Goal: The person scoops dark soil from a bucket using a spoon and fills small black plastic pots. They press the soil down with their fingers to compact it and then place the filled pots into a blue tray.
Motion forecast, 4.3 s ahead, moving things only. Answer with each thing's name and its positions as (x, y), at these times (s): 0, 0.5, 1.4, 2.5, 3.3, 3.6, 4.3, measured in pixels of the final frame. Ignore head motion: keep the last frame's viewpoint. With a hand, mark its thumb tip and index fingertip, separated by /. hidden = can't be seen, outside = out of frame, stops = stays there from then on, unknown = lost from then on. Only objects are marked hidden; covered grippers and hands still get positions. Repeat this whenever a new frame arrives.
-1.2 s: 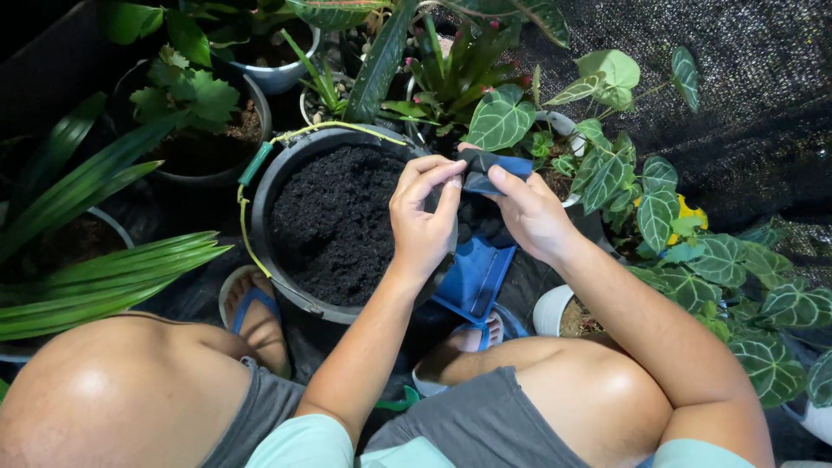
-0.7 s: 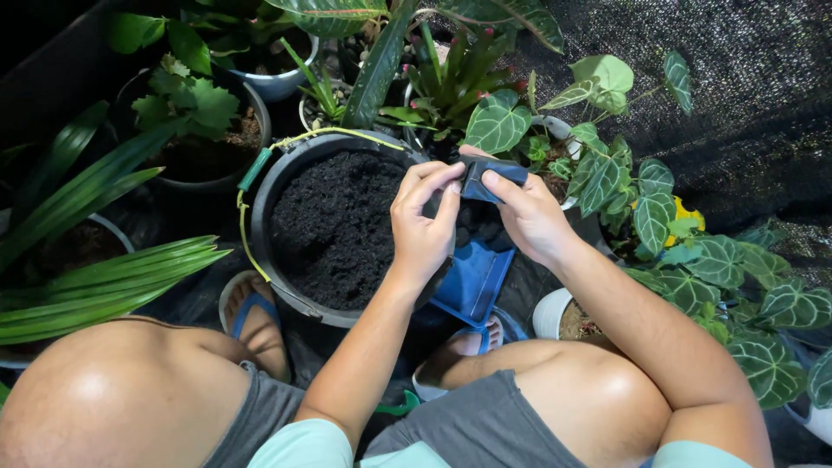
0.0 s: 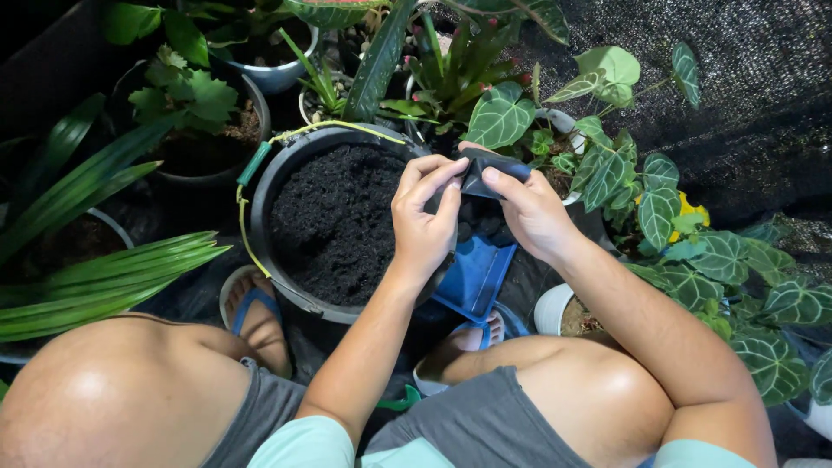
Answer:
small black plastic pot: (490, 173) (488, 177) (424, 180) (308, 157) (289, 159) (302, 164) (336, 163)
metal spoon: hidden hidden hidden (401, 221) (358, 235) (390, 228) (437, 199)
left hand: (455, 180)/(467, 158) (459, 182)/(469, 159) (396, 159)/(423, 155) (267, 146)/(291, 132) (242, 145)/(270, 124) (255, 146)/(280, 126) (304, 149)/(324, 131)
right hand: (480, 170)/(467, 156) (492, 174)/(465, 155) (484, 184)/(482, 164) (414, 221)/(417, 215) (374, 244)/(369, 237) (398, 228)/(397, 228) (459, 179)/(450, 185)

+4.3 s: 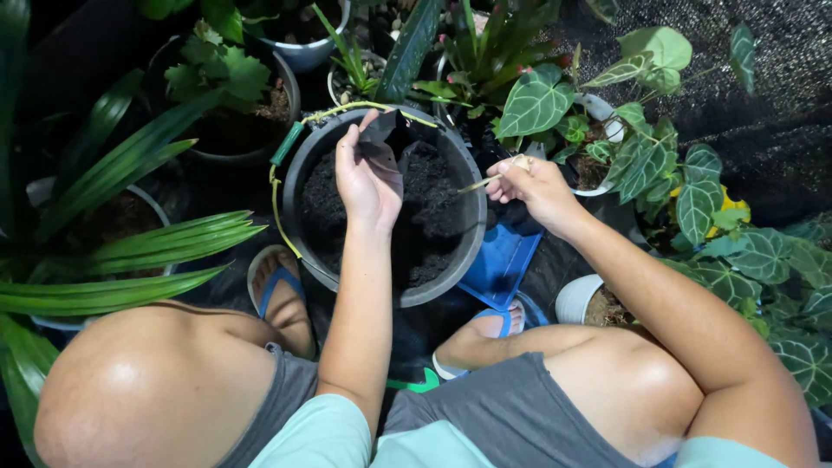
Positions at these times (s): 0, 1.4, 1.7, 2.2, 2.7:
small black plastic pot: (381, 144) (435, 169) (411, 163) (382, 144) (379, 148)
metal spoon: (478, 185) (471, 188) (501, 154) (476, 188) (460, 210)
left hand: (350, 128)/(370, 111) (401, 157)/(425, 141) (373, 148)/(398, 131) (343, 143)/(363, 117) (348, 139)/(363, 114)
right hand: (504, 164)/(493, 171) (476, 197)/(475, 192) (527, 173)/(513, 163) (447, 231)/(446, 235) (473, 192)/(466, 202)

